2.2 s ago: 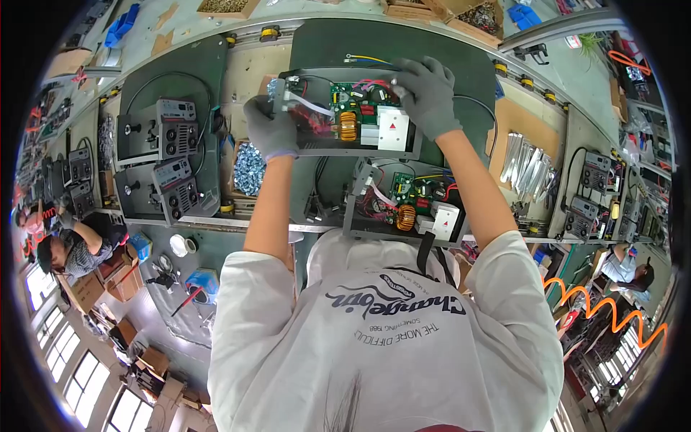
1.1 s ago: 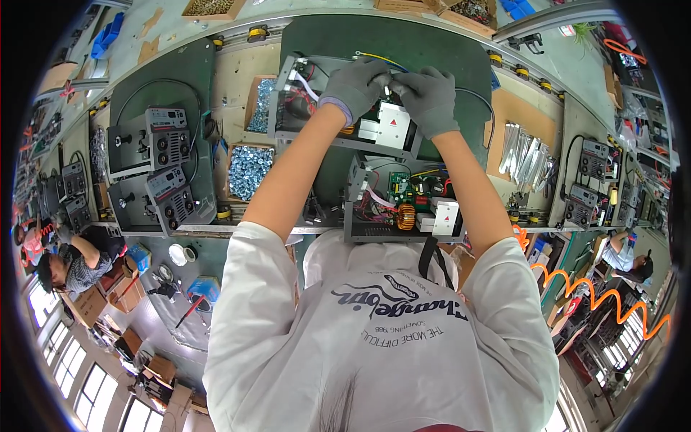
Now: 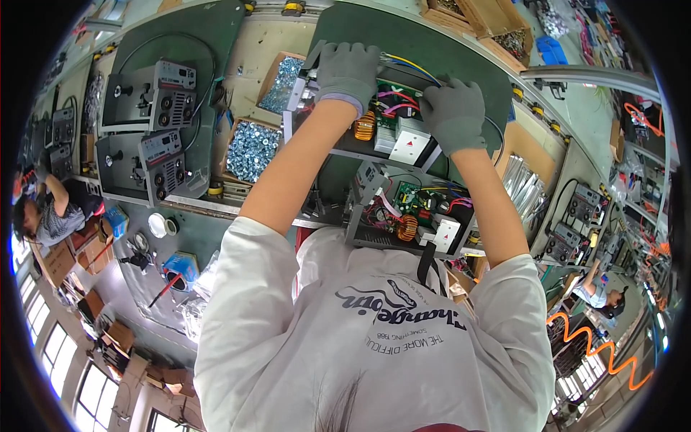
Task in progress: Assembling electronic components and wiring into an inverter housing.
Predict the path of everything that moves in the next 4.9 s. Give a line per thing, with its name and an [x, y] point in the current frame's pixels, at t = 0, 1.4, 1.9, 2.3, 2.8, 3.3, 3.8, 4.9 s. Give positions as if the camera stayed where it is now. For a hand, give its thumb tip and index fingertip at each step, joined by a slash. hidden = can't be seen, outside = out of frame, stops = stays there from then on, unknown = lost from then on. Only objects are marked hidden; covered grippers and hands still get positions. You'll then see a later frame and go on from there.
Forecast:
open inverter housing with circuit board: [365, 119] [366, 115] [367, 114] [375, 110] [371, 102] stops
yellow ground wire: [408, 63] [408, 63] [408, 63] [408, 63] [393, 53] [386, 44] [390, 51] hidden
left hand: [376, 67]/[367, 57] [381, 67]/[376, 57] [377, 64]/[378, 56] [375, 57]/[367, 54] [381, 60]/[377, 46] [379, 44]/[376, 37] [367, 42]/[377, 37] [413, 61]/[412, 59]
right hand: [423, 100]/[430, 101] [424, 96]/[432, 99] [423, 94]/[430, 96] [425, 62]/[431, 54] [410, 56]/[408, 50] [406, 60]/[398, 53] [417, 61]/[417, 56] [439, 82]/[441, 78]

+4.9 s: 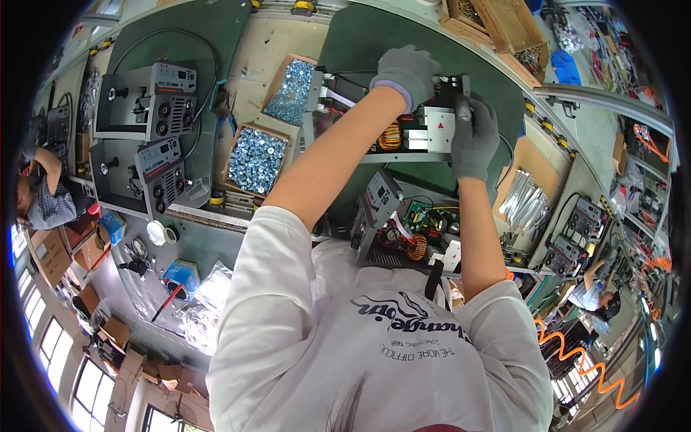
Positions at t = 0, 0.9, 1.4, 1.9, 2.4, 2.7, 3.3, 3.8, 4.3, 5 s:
red wires with pink connectors: hidden hidden hidden hidden hidden hidden [410, 87] [449, 95] [448, 90] [450, 89]
left hand: [434, 76]/[433, 73] [434, 81]/[432, 76] [444, 80]/[445, 70] [434, 88]/[430, 83] [437, 86]/[432, 82] [440, 86]/[431, 81] [391, 91]/[389, 73] [441, 93]/[439, 77] [430, 72]/[431, 63] [435, 76]/[433, 72]
right hand: [463, 104]/[464, 98] [464, 105]/[465, 99] [467, 102]/[467, 99] [457, 98]/[470, 89] [456, 102]/[465, 93] [456, 101]/[465, 90] [424, 83]/[421, 70] [464, 103]/[468, 96] [465, 105]/[466, 97] [458, 107]/[461, 98]

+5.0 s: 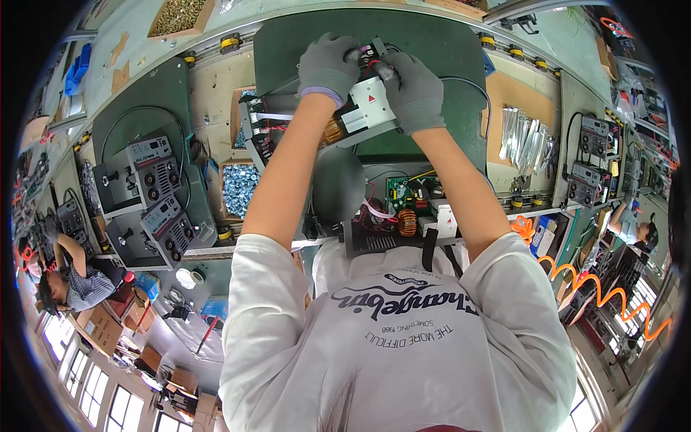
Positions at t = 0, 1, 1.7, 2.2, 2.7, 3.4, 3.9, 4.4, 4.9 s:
flat silver metal strip: hidden hidden hidden hidden [505, 129] [508, 126] [484, 135] [350, 209] [367, 248]
small silver bolt: hidden hidden hidden hidden hidden hidden hidden [382, 240] [371, 228]
left hand: [354, 52]/[351, 48] [357, 63]/[357, 54] [358, 60]/[354, 53] [229, 183]/[223, 178] [243, 191]/[236, 186] [246, 187]/[243, 184] [281, 191]/[278, 183] [367, 248]/[371, 222] [382, 242]/[381, 228]
right hand: [386, 70]/[385, 61] [386, 62]/[396, 50] [381, 69]/[389, 61] [508, 140]/[510, 140] [502, 147]/[506, 148] [498, 135]/[497, 133] [480, 129]/[482, 126] [395, 227]/[392, 215] [403, 244]/[388, 238]

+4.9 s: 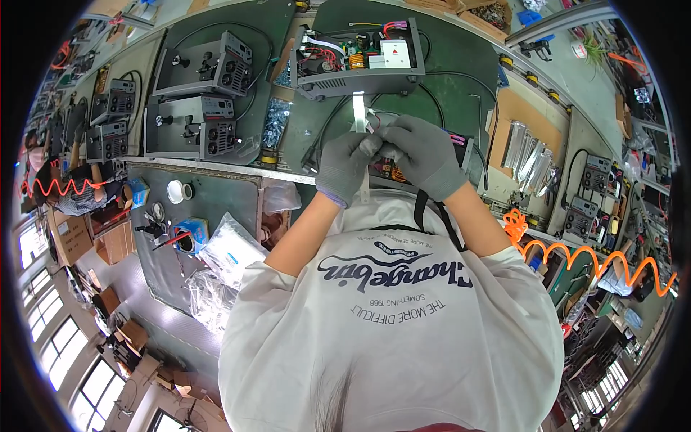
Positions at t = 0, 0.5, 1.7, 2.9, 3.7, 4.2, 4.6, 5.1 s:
flat silver metal strip: [362, 146] [369, 145] [346, 156] hidden hidden hidden hidden hidden
small silver bolt: [370, 121] [384, 134] hidden hidden hidden hidden hidden hidden
left hand: [376, 139]/[378, 143] [371, 136]/[385, 126] [360, 168]/[348, 140] [364, 186]/[333, 142] [368, 188]/[333, 142] [364, 188]/[333, 142] [367, 188]/[333, 142] [327, 161]/[324, 136]
right hand: [394, 149]/[383, 132] [391, 144]/[390, 127] [405, 118]/[396, 115] [352, 165]/[352, 162] stops

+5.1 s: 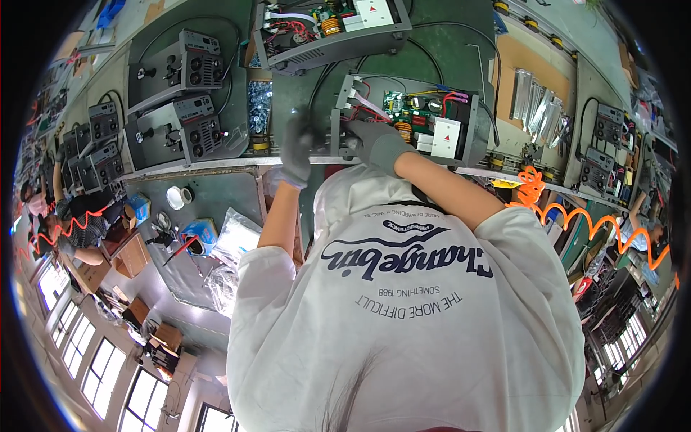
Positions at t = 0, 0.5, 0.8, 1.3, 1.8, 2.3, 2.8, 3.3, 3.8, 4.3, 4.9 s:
flat silver metal strip: hidden [408, 139] [386, 141] [386, 141] hidden hidden hidden hidden hidden hidden hidden
flat silver metal strip: [299, 135] [296, 121] [294, 114] [292, 104] [330, 69] [334, 84] [361, 90] [365, 77] [372, 47] hidden hidden
small silver bolt: hidden hidden hidden hidden [364, 79] [387, 72] [385, 78] [380, 56] [387, 1] hidden hidden
left hand: [319, 138]/[312, 111] [299, 108]/[297, 91] [300, 111]/[299, 103] [297, 111]/[299, 97] [364, 86]/[369, 70] [358, 106]/[362, 82] [372, 120]/[371, 92] [391, 115]/[372, 83] [385, 117]/[380, 86] [297, 72]/[254, 61] [301, 69]/[259, 59]
right hand: [350, 140]/[348, 131] [353, 141]/[349, 124] [459, 67]/[463, 59] [483, 79]/[489, 77] [377, 107]/[378, 85] [388, 90]/[392, 72] [383, 91]/[383, 75] [383, 71]/[382, 61] [382, 5]/[363, 8] [286, 52]/[288, 47] [286, 58]/[293, 50]

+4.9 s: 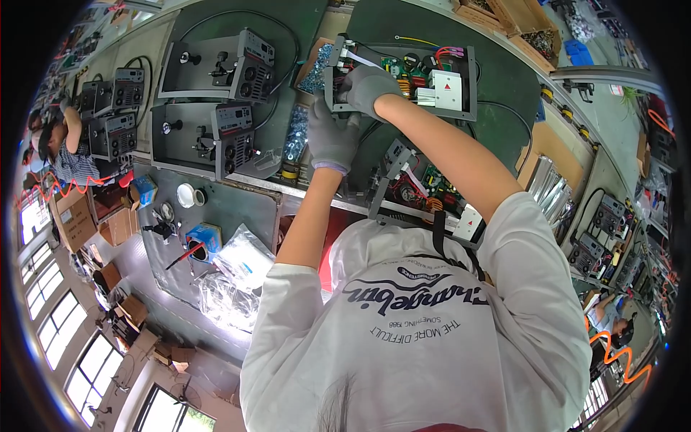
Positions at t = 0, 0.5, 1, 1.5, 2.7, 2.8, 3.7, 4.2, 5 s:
left hand: [356, 117]/[317, 92] [360, 117]/[318, 90] [361, 118]/[319, 90] [360, 117]/[319, 89] [361, 117]/[321, 90] [361, 117]/[320, 90] [348, 107]/[349, 104] [349, 116]/[318, 91] [355, 117]/[323, 92]
right hand: [343, 98]/[349, 90] [347, 93]/[353, 84] [348, 97]/[347, 88] [346, 99]/[352, 88] [345, 98]/[350, 89] [345, 100]/[350, 91] [361, 92]/[356, 85] [353, 88]/[350, 82] [348, 98]/[351, 93]

